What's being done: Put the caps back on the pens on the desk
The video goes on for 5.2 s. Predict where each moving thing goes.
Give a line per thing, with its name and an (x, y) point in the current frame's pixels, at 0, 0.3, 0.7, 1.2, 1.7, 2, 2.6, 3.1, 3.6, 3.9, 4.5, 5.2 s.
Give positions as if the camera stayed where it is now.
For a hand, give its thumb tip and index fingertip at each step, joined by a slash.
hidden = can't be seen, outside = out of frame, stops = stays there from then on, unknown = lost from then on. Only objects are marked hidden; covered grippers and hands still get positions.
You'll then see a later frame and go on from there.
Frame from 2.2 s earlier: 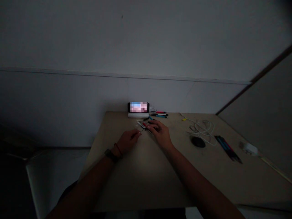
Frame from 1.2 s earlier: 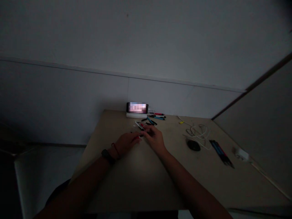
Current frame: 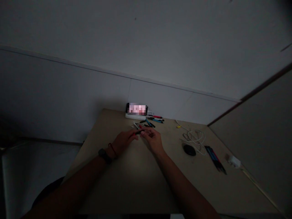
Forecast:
black pen cap sleeve: (139, 132) (139, 132) (139, 132) (140, 131) (138, 132) (141, 131) (153, 126) (149, 127) (146, 128) (145, 128) (138, 132) (138, 133)
left hand: (137, 136)/(141, 132) (138, 138)/(141, 134) (137, 136)/(138, 139) (137, 135)/(135, 141) (137, 136)/(139, 135) (136, 135)/(137, 138) (135, 134)/(134, 140) (134, 133)/(133, 139) (135, 134)/(133, 140) (136, 135)/(133, 141) (137, 137)/(138, 133) (137, 138)/(137, 135)
right hand: (141, 132)/(141, 130) (141, 133)/(141, 130) (142, 131)/(142, 128) (143, 131)/(142, 128) (141, 133)/(142, 130) (144, 130)/(145, 128) (155, 124)/(156, 123) (149, 127)/(150, 126) (148, 127)/(148, 126) (148, 127)/(149, 126) (141, 132)/(141, 130) (140, 133)/(141, 132)

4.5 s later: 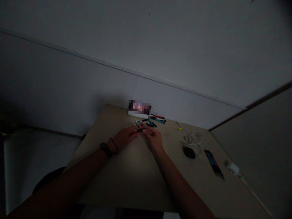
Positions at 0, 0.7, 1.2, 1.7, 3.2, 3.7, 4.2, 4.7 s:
left hand: (138, 135)/(140, 131) (139, 136)/(139, 133) (139, 136)/(137, 139) (140, 137)/(139, 138) (139, 134)/(139, 134) stops
right hand: (143, 131)/(143, 128) (142, 132)/(143, 131) (142, 132)/(142, 132) (143, 130)/(146, 138) (143, 130)/(144, 133) (142, 131)/(142, 130) (142, 131)/(141, 129) (141, 130)/(143, 134)

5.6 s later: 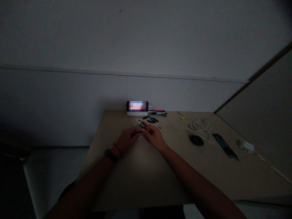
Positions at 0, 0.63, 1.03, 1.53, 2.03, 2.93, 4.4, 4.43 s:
right hand: (141, 130)/(145, 133) (142, 130)/(146, 135) (142, 130)/(147, 136) (142, 129)/(148, 138) (142, 129)/(147, 139) (142, 129)/(143, 133) stops

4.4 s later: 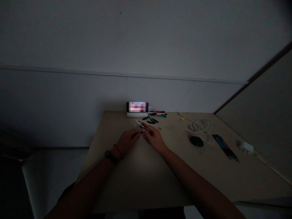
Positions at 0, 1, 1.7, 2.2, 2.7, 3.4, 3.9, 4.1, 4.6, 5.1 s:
red pen: (138, 133) (138, 134) (137, 134) (138, 134) (138, 134) (139, 134) (139, 128) (135, 123) (133, 123) (135, 124)
black pen cap sleeve: (142, 132) (142, 133) (142, 133) (142, 132) (143, 133) (143, 133) (145, 125) (138, 118) (136, 117) (138, 120)
left hand: (141, 135)/(143, 135) (141, 135)/(143, 136) (141, 135)/(142, 135) (141, 134)/(142, 135) (141, 135)/(142, 135) (141, 135)/(142, 135) (138, 131)/(139, 132) (134, 127)/(135, 132) (133, 126)/(135, 130) (134, 128)/(136, 129)
right hand: (142, 130)/(145, 135) (143, 130)/(145, 135) (142, 130)/(145, 136) (143, 130)/(146, 137) (143, 129)/(147, 137) (143, 129)/(147, 138) (156, 121)/(152, 130) (164, 116)/(159, 124) (146, 133)/(145, 133) (152, 131)/(150, 131)

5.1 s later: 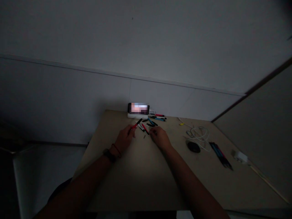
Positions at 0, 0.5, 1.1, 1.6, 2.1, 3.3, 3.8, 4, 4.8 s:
red pen: (136, 125) (136, 127) (137, 127) (140, 129) (140, 129) (140, 131) stops
black pen cap sleeve: (139, 121) (141, 122) (143, 123) (145, 127) (146, 127) (145, 129) stops
left hand: (135, 129)/(136, 130) (136, 130)/(137, 132) (136, 132)/(138, 132) (138, 133)/(139, 133) (138, 134)/(139, 133) (138, 135)/(141, 134) stops
right hand: (151, 133)/(149, 133) (152, 133)/(153, 133) (151, 126)/(152, 128) (153, 125)/(153, 125) (151, 126)/(151, 125) (149, 128)/(148, 129) (149, 128)/(149, 131) (150, 128)/(150, 132) unknown

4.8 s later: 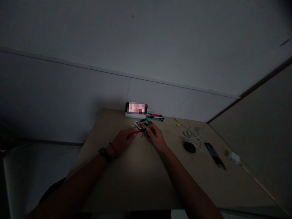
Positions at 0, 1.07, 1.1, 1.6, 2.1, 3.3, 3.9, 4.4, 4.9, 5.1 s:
red pen: (137, 132) (137, 133) (137, 133) (138, 133) (136, 132) (136, 129) (133, 126) stops
left hand: (136, 135)/(139, 134) (137, 135)/(139, 134) (137, 135)/(139, 133) (137, 135)/(140, 133) (134, 132)/(136, 132) (133, 129)/(133, 124) (134, 126)/(126, 118) (132, 125)/(127, 118) stops

